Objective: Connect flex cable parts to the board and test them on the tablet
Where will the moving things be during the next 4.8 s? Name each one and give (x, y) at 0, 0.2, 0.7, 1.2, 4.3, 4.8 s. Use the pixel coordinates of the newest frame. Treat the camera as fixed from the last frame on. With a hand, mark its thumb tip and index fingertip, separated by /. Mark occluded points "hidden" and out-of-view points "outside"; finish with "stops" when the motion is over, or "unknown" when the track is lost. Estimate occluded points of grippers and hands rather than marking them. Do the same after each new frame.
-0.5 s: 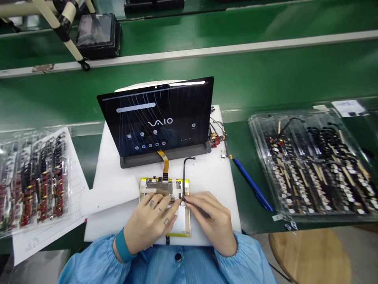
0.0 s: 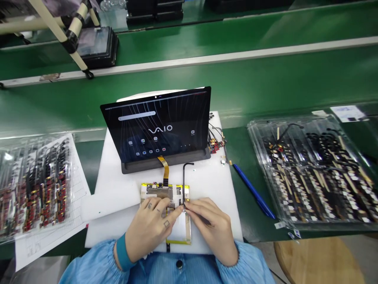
white foam strip: (111, 201) (111, 201) (111, 201) (115, 197) hidden (163, 230)
left hand: (170, 213)/(183, 204) (170, 211)/(183, 202) (120, 198)/(117, 183) (115, 199)/(117, 184) unknown
right hand: (188, 208)/(183, 205) (187, 208)/(182, 206) (191, 206)/(182, 192) (162, 172)/(157, 156) unknown

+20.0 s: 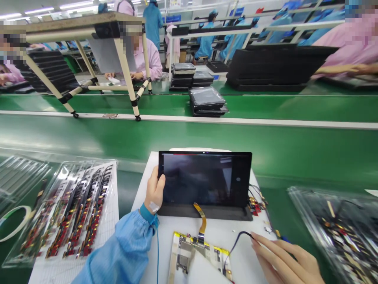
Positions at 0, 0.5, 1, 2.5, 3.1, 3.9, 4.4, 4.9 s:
black flex cable: (232, 249) (225, 247) (225, 247) (223, 247) (222, 245) (233, 251) (231, 248) (218, 246)
white foam strip: (207, 272) (207, 272) (211, 277) outside outside outside outside outside
left hand: (163, 173)/(164, 162) (146, 176)/(141, 161) (215, 281)/(229, 276) outside/(226, 283) outside/(222, 283) outside/(221, 283) outside/(218, 280) outside/(217, 281)
right hand: (263, 248)/(254, 245) (255, 239)/(245, 241) (255, 239)/(243, 241) (249, 240)/(243, 243) (250, 240)/(244, 246) (262, 271)/(253, 269) (259, 270)/(253, 267) (250, 251)/(244, 249)

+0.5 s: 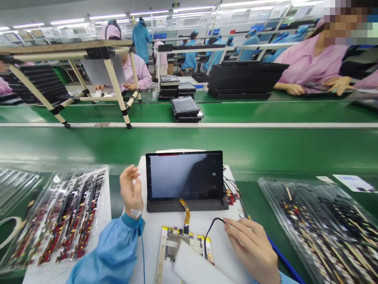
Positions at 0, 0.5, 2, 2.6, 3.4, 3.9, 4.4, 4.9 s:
white foam strip: (200, 268) (201, 271) (204, 283) outside outside (206, 282) outside (208, 272)
left hand: (137, 178)/(131, 165) (202, 268)/(213, 262) outside/(211, 269) outside/(207, 269) outside/(206, 269) outside/(205, 269) outside/(203, 269) (194, 269)/(200, 263)
right hand: (231, 225)/(224, 228) (231, 225)/(222, 228) (228, 227)/(223, 230) (229, 228)/(224, 233) (237, 251)/(231, 252) (236, 252)/(232, 251) (230, 238)/(224, 236) (221, 221)/(209, 219)

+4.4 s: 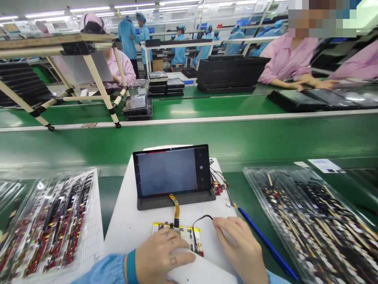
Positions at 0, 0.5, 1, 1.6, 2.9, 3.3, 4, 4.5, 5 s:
white foam strip: (204, 272) (203, 261) (205, 251) (196, 243) (207, 266) (203, 262) (199, 262) (205, 260) (209, 258)
left hand: outside/(194, 258) (187, 259)/(192, 252) (184, 251)/(189, 242) (179, 247)/(191, 232) (188, 274)/(193, 238) (186, 270)/(193, 240) (186, 270)/(191, 241) (193, 280)/(194, 240) (195, 279)/(196, 242)
right hand: (218, 226)/(213, 225) (209, 212)/(199, 210) (199, 171)/(203, 153) (201, 189)/(194, 177) (208, 211)/(204, 214) (216, 209)/(211, 214) (240, 220)/(228, 216) (229, 207)/(223, 207) (190, 201)/(183, 192)

